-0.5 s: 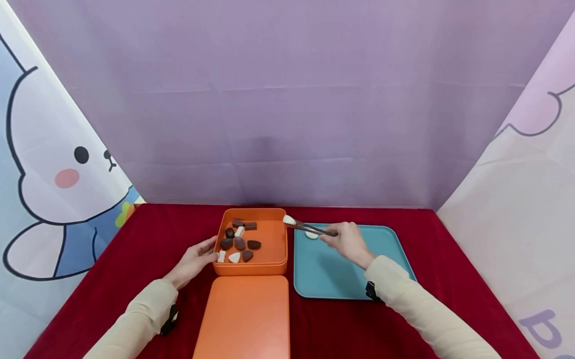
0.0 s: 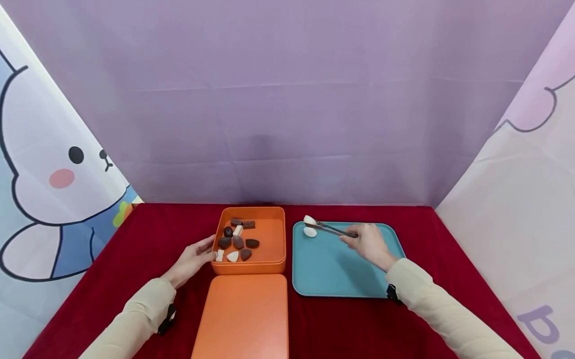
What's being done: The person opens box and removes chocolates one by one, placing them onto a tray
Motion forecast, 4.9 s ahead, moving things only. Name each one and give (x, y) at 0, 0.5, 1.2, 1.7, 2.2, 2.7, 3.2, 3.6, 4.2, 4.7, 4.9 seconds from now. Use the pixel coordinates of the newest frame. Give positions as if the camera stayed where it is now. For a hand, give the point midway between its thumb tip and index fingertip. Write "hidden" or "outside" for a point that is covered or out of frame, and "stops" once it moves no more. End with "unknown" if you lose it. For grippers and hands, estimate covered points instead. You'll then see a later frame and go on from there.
metal tongs: (332, 229) (345, 236) (348, 239) (348, 239) (350, 238) (339, 224) (310, 228) (286, 231) (272, 241) stops
white oval chocolate: (309, 219) (324, 228) (327, 232) stops
right hand: (339, 239) (353, 246) (355, 248) (355, 248) (356, 248) (346, 235) (317, 237) (293, 239) (280, 246) stops

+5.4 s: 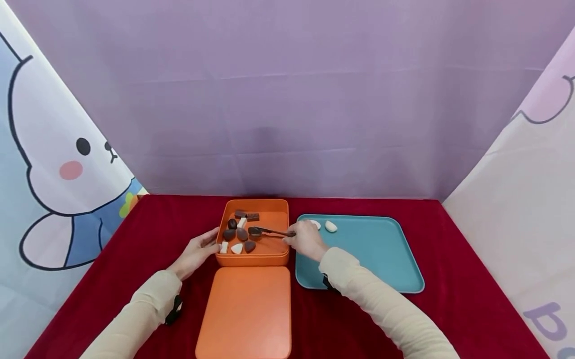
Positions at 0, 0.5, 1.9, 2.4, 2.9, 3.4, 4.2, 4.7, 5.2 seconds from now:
metal tongs: (275, 233) (277, 231) (322, 216) (338, 219) (354, 221) (367, 227) (368, 232) stops
dark oval chocolate: (254, 232) (256, 228) (298, 209) (315, 210) (330, 212) (345, 218) (346, 225) stops
right hand: (281, 238) (284, 237) (328, 226) (345, 227) (361, 229) (374, 234) (375, 239) stops

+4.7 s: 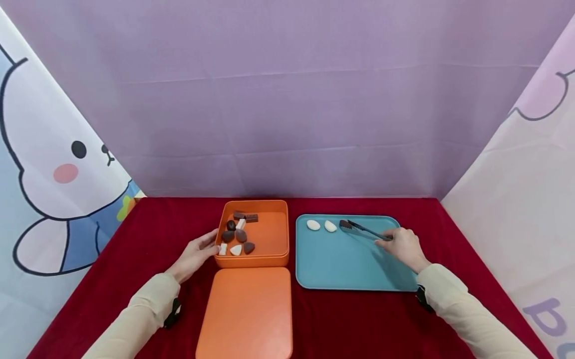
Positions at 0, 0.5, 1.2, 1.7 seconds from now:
metal tongs: (369, 232) (371, 231) (346, 213) (314, 206)
right hand: (377, 240) (378, 239) (352, 223) (321, 214)

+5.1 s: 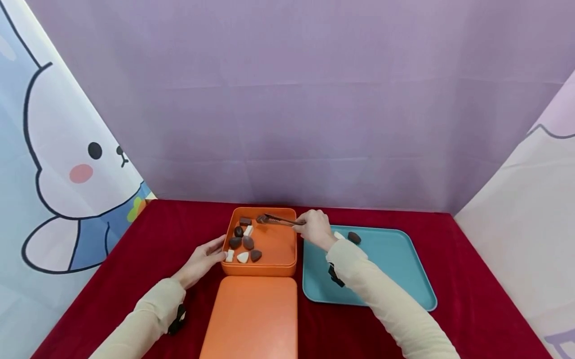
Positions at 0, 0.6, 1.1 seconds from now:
metal tongs: (284, 220) (299, 221) (318, 220)
brown rectangular chocolate: (262, 218) (272, 219) (289, 216)
right hand: (291, 227) (306, 228) (326, 228)

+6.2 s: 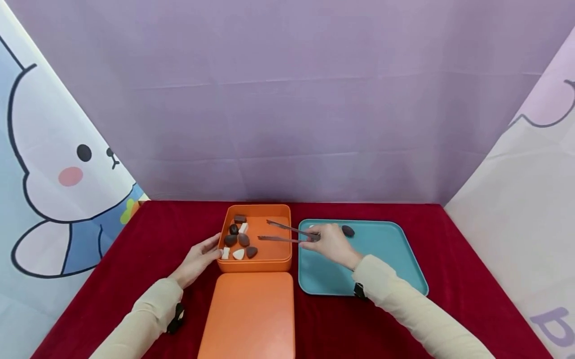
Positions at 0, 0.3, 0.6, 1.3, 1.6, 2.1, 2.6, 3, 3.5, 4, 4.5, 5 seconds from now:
metal tongs: (290, 233) (280, 238) (274, 243) (271, 249) (270, 249) (270, 249) (271, 249) (273, 245) (281, 245) (286, 245) (300, 240) (310, 235)
brown heart-shaped chocolate: (252, 251) (252, 251) (252, 251) (252, 251) (251, 251) (251, 251) (250, 249) (251, 244) (258, 243) (262, 243) (274, 237) (285, 232)
right hand: (298, 242) (288, 245) (283, 249) (278, 253) (277, 253) (277, 254) (277, 253) (279, 250) (288, 251) (294, 250) (306, 247) (316, 244)

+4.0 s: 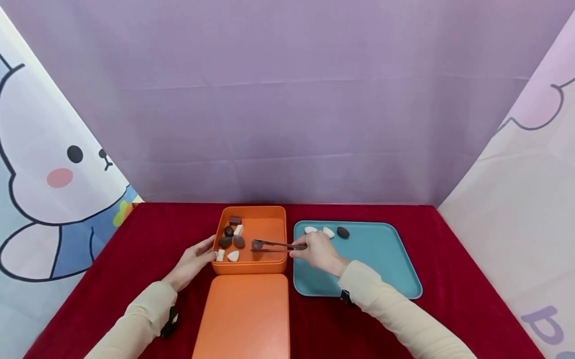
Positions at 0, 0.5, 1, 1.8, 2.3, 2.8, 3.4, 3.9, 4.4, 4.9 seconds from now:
metal tongs: (281, 246) (294, 242) (305, 237) (336, 237) (349, 243) (353, 247) (353, 251) (353, 251) (353, 249) (347, 237)
brown heart-shaped chocolate: (257, 244) (269, 239) (280, 234) (309, 230) (323, 236) (328, 240) (328, 244) stops
right hand: (289, 251) (300, 249) (311, 245) (342, 245) (356, 251) (360, 254) (359, 259) (360, 260) (361, 257) (356, 245)

